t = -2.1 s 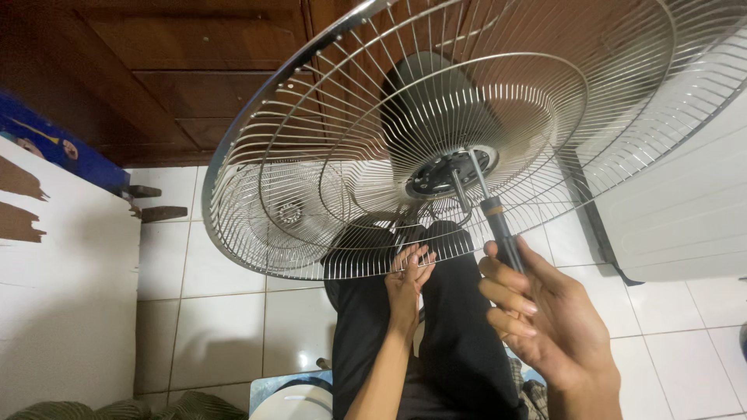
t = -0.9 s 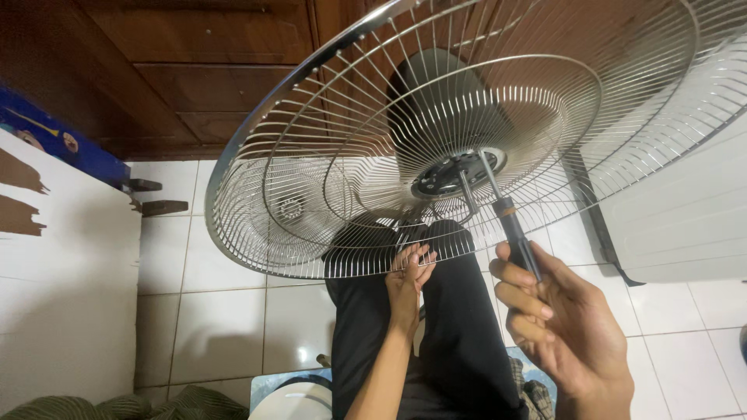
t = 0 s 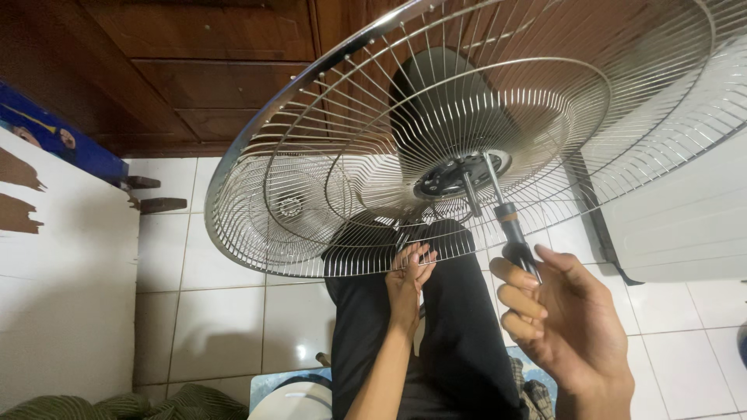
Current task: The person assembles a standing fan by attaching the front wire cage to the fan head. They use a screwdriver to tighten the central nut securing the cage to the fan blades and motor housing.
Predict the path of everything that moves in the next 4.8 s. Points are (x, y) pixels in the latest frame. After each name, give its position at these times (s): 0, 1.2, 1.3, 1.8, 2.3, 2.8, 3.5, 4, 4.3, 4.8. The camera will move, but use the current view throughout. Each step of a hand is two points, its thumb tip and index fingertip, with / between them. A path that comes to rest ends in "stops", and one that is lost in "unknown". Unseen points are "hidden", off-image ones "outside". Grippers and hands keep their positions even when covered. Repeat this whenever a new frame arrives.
black and orange screwdriver: (509, 217) (508, 216) (506, 216) (507, 213) (512, 214) (512, 209) (515, 249) (502, 274) (488, 287) (415, 324)
left hand: (415, 255)/(421, 245) (414, 255)/(419, 245) (415, 255)/(420, 245) (413, 255)/(418, 244) (414, 254)/(419, 244) (414, 255)/(419, 243) (409, 254)/(415, 244) (413, 257)/(421, 246) (404, 267)/(405, 254) (371, 284)/(366, 267)
right hand: (545, 255)/(531, 268) (534, 255)/(522, 257) (536, 253)/(519, 259) (541, 250)/(504, 249) (543, 246)/(527, 254) (542, 244)/(522, 238) (544, 279)/(540, 293) (526, 301)/(521, 310) (512, 312)/(502, 319) (430, 349)/(414, 343)

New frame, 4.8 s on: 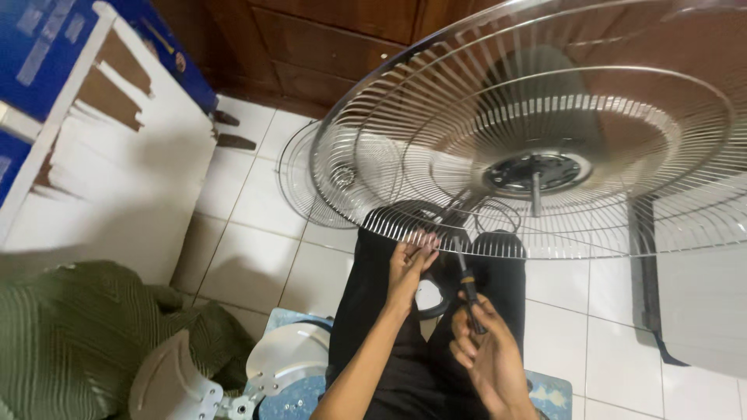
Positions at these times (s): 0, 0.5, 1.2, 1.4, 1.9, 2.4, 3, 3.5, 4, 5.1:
black and orange screwdriver: (468, 283) (371, 323) (322, 352) (305, 359) (305, 352) (311, 352) (423, 309) (474, 313) (475, 297) (484, 227)
small metal screw: hidden hidden hidden hidden hidden hidden hidden (450, 308) (445, 291) (475, 194)
left hand: (427, 247)/(425, 232) (332, 293)/(348, 277) (256, 384)/(262, 376) (268, 412)/(266, 406) outside/(292, 419) (288, 418)/(284, 418) (392, 318)/(397, 312) (444, 314)/(448, 310) (438, 300)/(441, 293) (417, 275)/(407, 255)
right hand: (476, 308)/(460, 299) (379, 343)/(382, 332) (334, 374)/(323, 360) (309, 378)/(303, 365) (307, 368)/(311, 360) (310, 365)/(312, 357) (406, 322)/(403, 317) (455, 314)/(451, 319) (449, 301)/(446, 300) (471, 231)/(477, 228)

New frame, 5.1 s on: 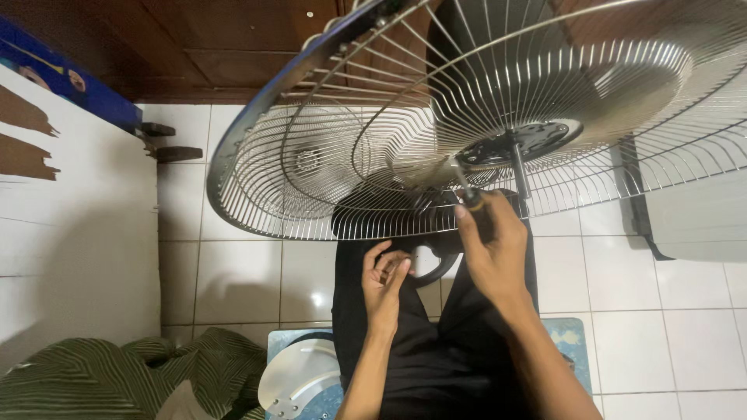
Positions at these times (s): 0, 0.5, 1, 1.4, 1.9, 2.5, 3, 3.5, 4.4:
black and orange screwdriver: (473, 199) (467, 197) (466, 203) (466, 197) (464, 199) (468, 199) (462, 204) (443, 226) (454, 284)
small metal screw: (453, 161) (449, 160) (444, 169) (447, 161) (443, 165) (449, 161) (442, 167) (406, 196) (420, 279)
left hand: (408, 262)/(392, 240) (410, 257)/(392, 230) (410, 256)/(393, 228) (410, 256)/(393, 228) (409, 256)/(393, 227) (410, 257)/(392, 228) (411, 256)/(394, 228) (412, 256)/(394, 229) (428, 285)/(436, 283)
right hand: (458, 209)/(465, 202) (457, 208)/(464, 198) (452, 208)/(461, 201) (456, 207)/(462, 201) (455, 207)/(462, 198) (452, 209)/(458, 200) (448, 211)/(453, 197) (433, 235)/(438, 223) (441, 293)/(441, 280)

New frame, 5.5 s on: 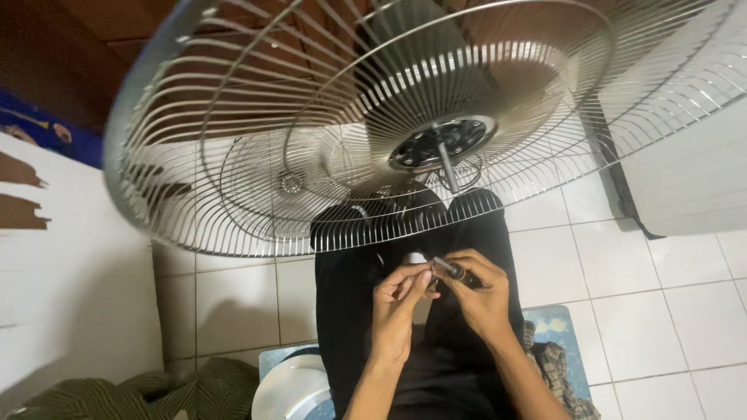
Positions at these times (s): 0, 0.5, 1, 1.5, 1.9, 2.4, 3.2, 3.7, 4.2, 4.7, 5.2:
black and orange screwdriver: (458, 273) (486, 230) (474, 192) (473, 184) (470, 223) (441, 196) (439, 164) (437, 149) (438, 156) stops
small metal screw: (433, 264) (438, 226) (442, 187) (443, 175) (430, 178) (411, 181) (406, 156) (397, 149) (401, 153) stops
left hand: (427, 275)/(433, 266) (408, 252)/(391, 228) (393, 238)/(398, 219) (396, 238)/(402, 217) (394, 237)/(400, 219) (393, 236)/(399, 217) stops
right hand: (441, 273)/(442, 263) (459, 233)/(463, 225) (444, 192)/(451, 187) (443, 180)/(448, 175) (436, 219)/(443, 214) (411, 190)/(415, 185) (408, 159)/(414, 152) (399, 151)/(410, 154) (402, 155)/(417, 156) (404, 155)/(418, 158) (404, 155)/(412, 153)

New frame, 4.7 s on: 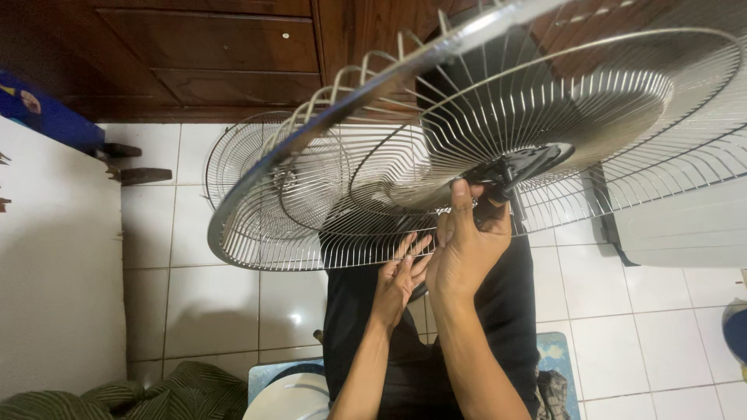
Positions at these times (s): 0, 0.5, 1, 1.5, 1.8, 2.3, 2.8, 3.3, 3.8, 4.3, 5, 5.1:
black and orange screwdriver: (500, 189) (503, 191) (503, 191) (501, 193) (492, 210) (478, 246) (470, 244) (466, 248) (476, 247) stops
right hand: (460, 185)/(473, 189) (461, 185)/(468, 183) (461, 186)/(467, 184) (459, 188)/(467, 182) (470, 216)/(461, 193) (472, 268)/(477, 239) (466, 264)/(469, 236) (477, 260)/(463, 250) (489, 269)/(478, 256) (500, 262)/(475, 260) (499, 270)/(473, 269) (494, 272)/(479, 266)

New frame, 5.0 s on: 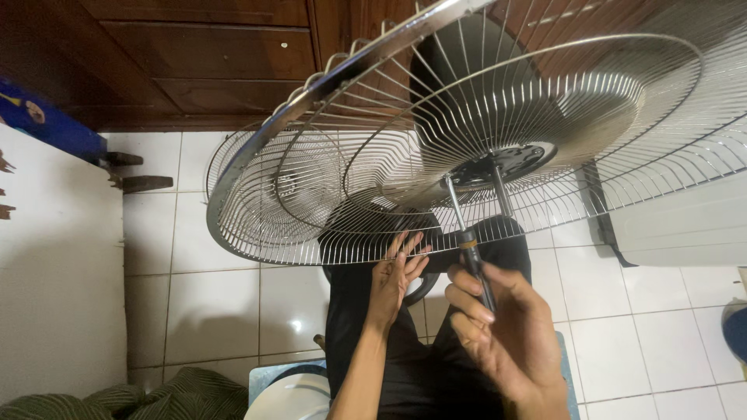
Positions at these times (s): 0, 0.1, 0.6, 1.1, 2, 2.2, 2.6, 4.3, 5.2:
right hand: (490, 265)/(466, 264) (485, 267)/(472, 261) (482, 266)/(452, 267) (487, 271)/(481, 275) (484, 267)/(449, 267) (490, 269)/(456, 271) (495, 269)/(469, 268) (487, 271)/(458, 267) (479, 275)/(482, 261)

